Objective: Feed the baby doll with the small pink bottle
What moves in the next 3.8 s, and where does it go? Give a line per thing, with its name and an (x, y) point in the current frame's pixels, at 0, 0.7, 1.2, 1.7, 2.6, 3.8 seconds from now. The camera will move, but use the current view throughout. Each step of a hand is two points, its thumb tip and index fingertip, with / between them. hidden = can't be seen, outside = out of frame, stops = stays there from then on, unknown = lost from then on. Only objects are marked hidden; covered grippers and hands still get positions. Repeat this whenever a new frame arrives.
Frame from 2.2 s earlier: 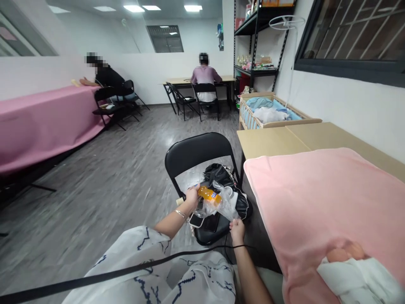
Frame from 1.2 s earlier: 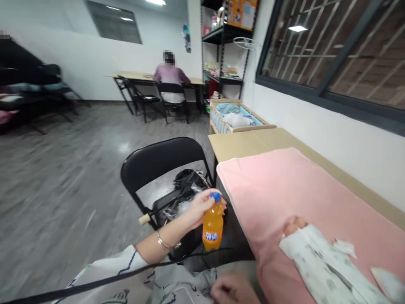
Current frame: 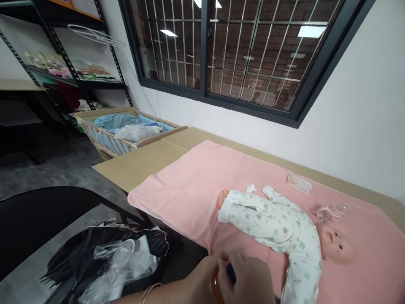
orange soda bottle with blue cap: (221, 283) (188, 287) (196, 268) (190, 299) outside outside
left hand: outside/(238, 286) outside/(202, 284) (204, 281)/(205, 258) outside unknown
right hand: (227, 261)/(226, 263) (196, 264)/(196, 275) unknown

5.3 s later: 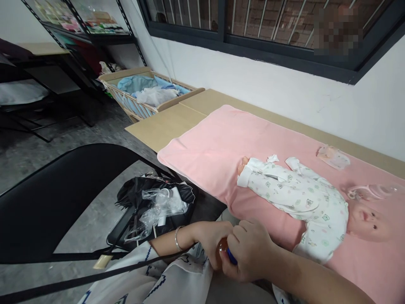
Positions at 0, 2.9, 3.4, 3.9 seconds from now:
orange soda bottle with blue cap: (225, 250) (248, 250) (241, 262) (255, 258)
left hand: (223, 262)/(225, 248) (245, 259)/(251, 248) (242, 292)/(246, 264) (251, 282)/(261, 257)
right hand: (225, 249)/(233, 251) (255, 242)/(261, 248) unknown

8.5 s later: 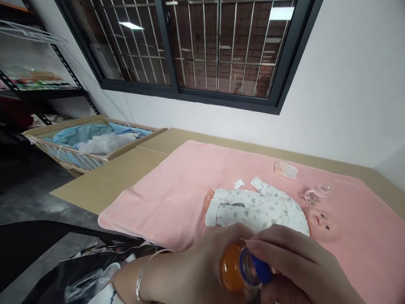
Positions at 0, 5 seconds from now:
left hand: outside/(255, 250) (300, 208)/(302, 208)

